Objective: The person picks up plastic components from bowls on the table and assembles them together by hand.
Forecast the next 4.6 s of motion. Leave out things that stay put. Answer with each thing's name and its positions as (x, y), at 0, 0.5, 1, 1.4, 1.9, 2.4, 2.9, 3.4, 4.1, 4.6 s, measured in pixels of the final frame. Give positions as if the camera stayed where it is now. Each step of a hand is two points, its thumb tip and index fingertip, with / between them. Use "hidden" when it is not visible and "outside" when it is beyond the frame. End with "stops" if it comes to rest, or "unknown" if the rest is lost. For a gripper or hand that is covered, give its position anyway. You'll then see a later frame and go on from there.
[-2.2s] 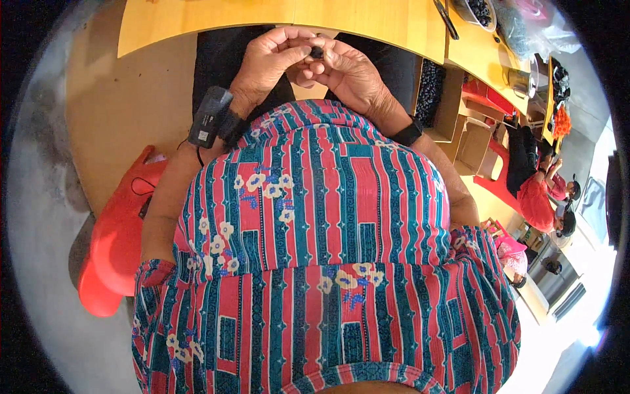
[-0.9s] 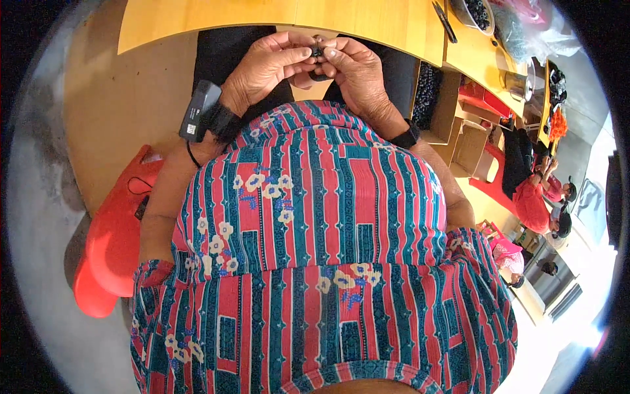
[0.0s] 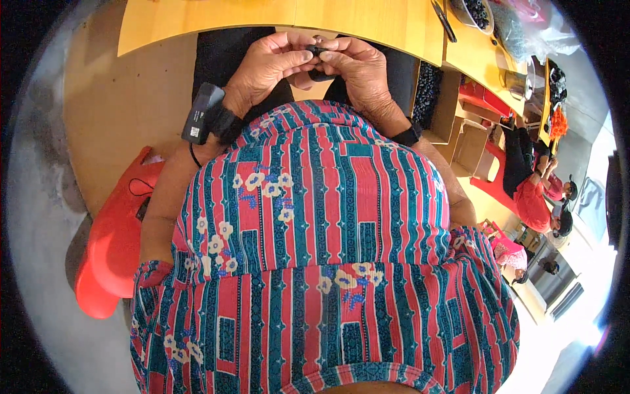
right hand: (326, 53)/(324, 48) (326, 53)/(323, 51) (324, 54)/(322, 51) (327, 54)/(319, 52) (328, 52)/(319, 56) (330, 49)/(315, 63) (333, 49)/(316, 58) (336, 45)/(320, 53) (331, 48)/(317, 55) (320, 55)/(309, 58)

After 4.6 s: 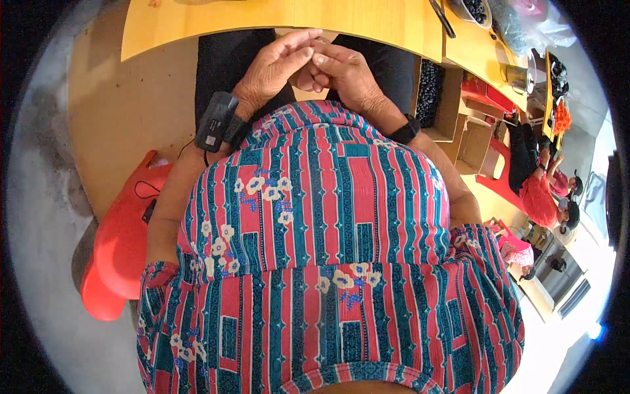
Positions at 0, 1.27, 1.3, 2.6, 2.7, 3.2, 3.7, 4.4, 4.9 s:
left hand: (308, 51)/(318, 33) (310, 54)/(319, 47) (311, 54)/(320, 47) (310, 55)/(314, 46) (309, 56)/(313, 46) (311, 54)/(311, 52) stops
right hand: (318, 56)/(306, 60) (334, 46)/(318, 55) (334, 47)/(318, 55) (330, 47)/(316, 57) (328, 47)/(315, 57) (327, 47)/(317, 47) (328, 45)/(318, 48) (324, 45)/(320, 51) (319, 49)/(317, 48)

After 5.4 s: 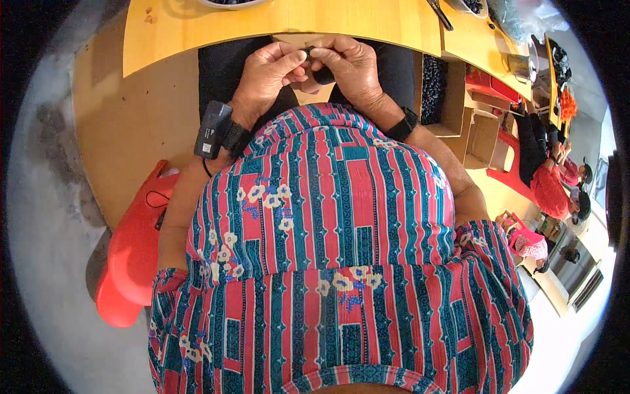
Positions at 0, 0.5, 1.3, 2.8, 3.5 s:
right hand: (316, 54)/(313, 53) (315, 53)/(312, 50) (319, 54)/(315, 50) (320, 48)/(306, 64) (322, 51)/(309, 64)

